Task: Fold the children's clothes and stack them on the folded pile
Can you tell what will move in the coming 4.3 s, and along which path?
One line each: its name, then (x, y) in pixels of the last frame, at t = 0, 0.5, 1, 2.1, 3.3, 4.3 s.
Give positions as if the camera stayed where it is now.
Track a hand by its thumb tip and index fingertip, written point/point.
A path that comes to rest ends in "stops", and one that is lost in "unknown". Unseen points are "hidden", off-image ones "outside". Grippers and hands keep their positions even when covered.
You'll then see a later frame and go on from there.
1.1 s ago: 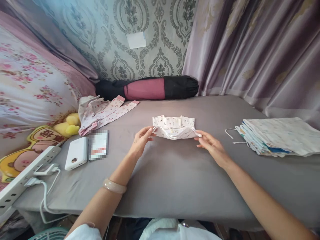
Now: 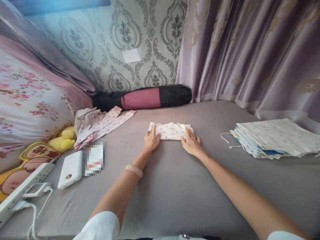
left hand: (159, 134)/(156, 125) (169, 133)/(168, 127) (171, 134)/(170, 133) (172, 135)/(169, 129) (158, 132)/(153, 128) (152, 132)/(147, 127)
right hand: (183, 136)/(185, 128) (173, 134)/(171, 129) (175, 121)/(174, 124) (171, 122)/(170, 123) (172, 131)/(172, 126) (189, 132)/(192, 125)

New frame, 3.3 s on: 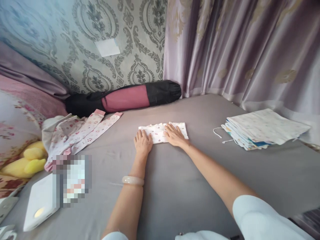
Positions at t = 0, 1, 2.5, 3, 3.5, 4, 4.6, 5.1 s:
white patterned baby top: (163, 133) (164, 134) (169, 144) stops
left hand: (149, 135)/(144, 131) (143, 137)/(137, 131) (88, 177)/(80, 180) (120, 158)/(116, 153) (164, 143)/(163, 137) (161, 144)/(158, 137) (157, 145)/(152, 138) (152, 146)/(148, 139)
right hand: (165, 132)/(164, 126) (183, 131)/(185, 123) (185, 148)/(184, 139) (184, 146)/(182, 138) (167, 146)/(164, 138) (171, 143)/(168, 135) (176, 143)/(175, 134) (182, 141)/(182, 132)

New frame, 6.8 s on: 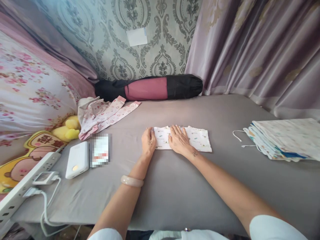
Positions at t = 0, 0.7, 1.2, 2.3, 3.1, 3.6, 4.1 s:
left hand: (152, 132)/(154, 128) (147, 132)/(150, 128) (151, 130)/(153, 126) (171, 142)/(171, 132) (172, 138)/(170, 134) (163, 131)/(164, 127) (163, 131)/(162, 130)
right hand: (170, 136)/(171, 127) (157, 136)/(159, 128) (155, 136)/(156, 128) (185, 137)/(186, 129) (197, 137)/(195, 131) (198, 133)/(197, 130) (198, 133)/(197, 130)

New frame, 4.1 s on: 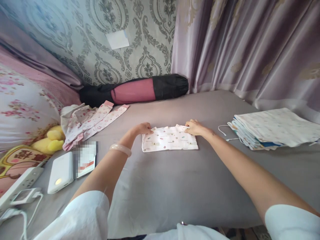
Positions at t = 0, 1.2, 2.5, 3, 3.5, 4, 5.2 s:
left hand: (152, 133)/(150, 132) (145, 141)/(151, 139) (169, 152)/(165, 137) (165, 142)/(166, 135) (166, 142)/(165, 134) (163, 141)/(162, 133) (157, 140)/(153, 133)
right hand: (185, 131)/(185, 129) (198, 137)/(189, 136) (170, 144)/(169, 134) (167, 142)/(166, 133) (170, 142)/(169, 132) (172, 140)/(173, 131) (179, 138)/(182, 130)

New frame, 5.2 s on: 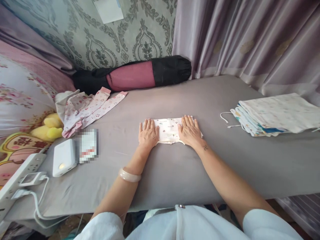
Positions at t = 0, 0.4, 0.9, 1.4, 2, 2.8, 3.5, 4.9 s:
left hand: (157, 127)/(154, 120) (154, 126)/(150, 118) (141, 119)/(143, 119) (128, 122)/(133, 121) (129, 122)/(134, 122) (130, 122)/(134, 122) (132, 120)/(135, 120) (167, 130)/(166, 121)
right hand: (180, 125)/(183, 118) (184, 122)/(188, 114) (178, 124)/(181, 117) (165, 126)/(168, 117) (156, 128)/(159, 119) (148, 129)/(152, 120) (143, 128)/(146, 119) (172, 126)/(173, 119)

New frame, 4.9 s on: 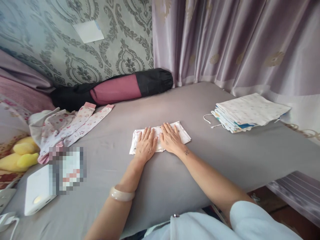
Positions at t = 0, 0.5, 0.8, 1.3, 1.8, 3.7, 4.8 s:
white patterned baby top: (159, 138) (160, 138) (159, 138) (158, 139) (156, 139) (252, 105) (247, 110)
left hand: (156, 137)/(154, 129) (154, 137)/(152, 129) (153, 137)/(150, 129) (146, 136)/(140, 130) (137, 136)/(134, 139) (229, 104)/(225, 107) (232, 115)/(230, 116)
right hand: (161, 133)/(161, 126) (164, 131)/(167, 124) (166, 131)/(170, 124) (169, 130)/(174, 123) (180, 127)/(181, 127) (280, 90)/(273, 91) (267, 101)/(273, 98)

